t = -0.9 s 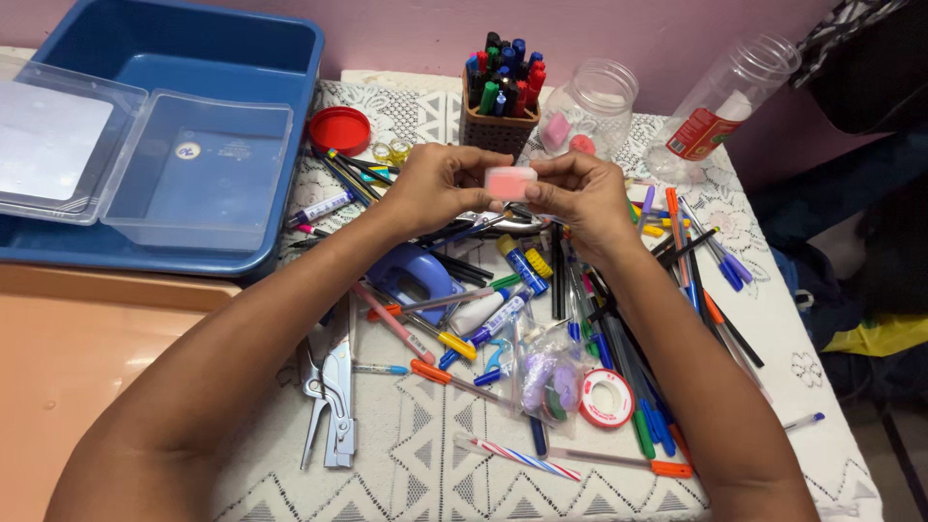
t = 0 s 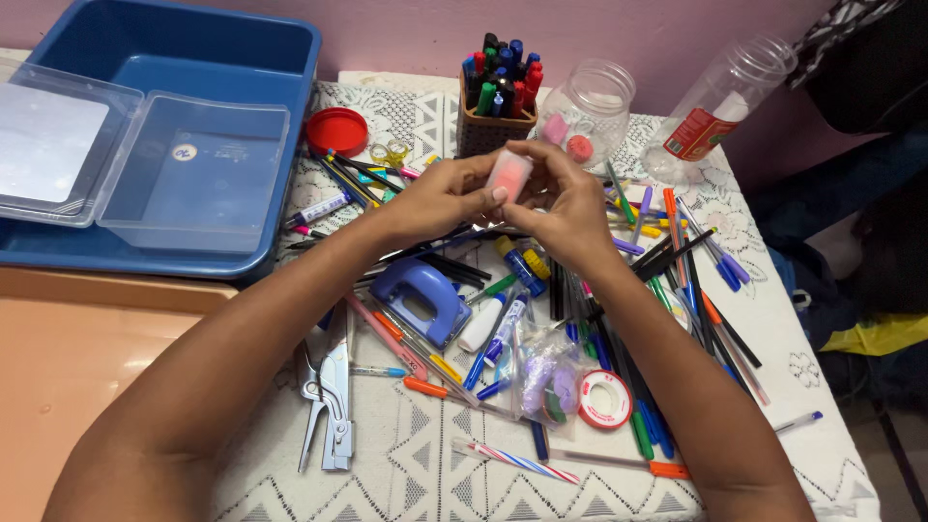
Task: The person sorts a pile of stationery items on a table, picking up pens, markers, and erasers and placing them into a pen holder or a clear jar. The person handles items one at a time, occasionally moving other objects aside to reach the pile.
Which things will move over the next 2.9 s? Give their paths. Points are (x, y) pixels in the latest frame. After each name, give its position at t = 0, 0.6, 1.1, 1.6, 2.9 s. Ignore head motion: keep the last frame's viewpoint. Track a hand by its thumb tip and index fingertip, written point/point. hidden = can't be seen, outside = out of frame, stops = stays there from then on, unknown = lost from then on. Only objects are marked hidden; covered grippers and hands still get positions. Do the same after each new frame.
pink eraser in translucent case: (509, 175) (628, 53) (566, 146) stops
yellow round biscuit-shaped eraser: (536, 264) (536, 264) (536, 264) (536, 264) (513, 180)
left hand: (506, 192)/(524, 168) (496, 200)/(502, 184) (495, 202)/(503, 191) (494, 201)/(501, 191) (496, 188)/(504, 164)
right hand: (503, 205)/(511, 144) (627, 72)/(649, 23) (622, 87)/(613, 81) (566, 192)/(571, 174) (546, 181)/(532, 171)

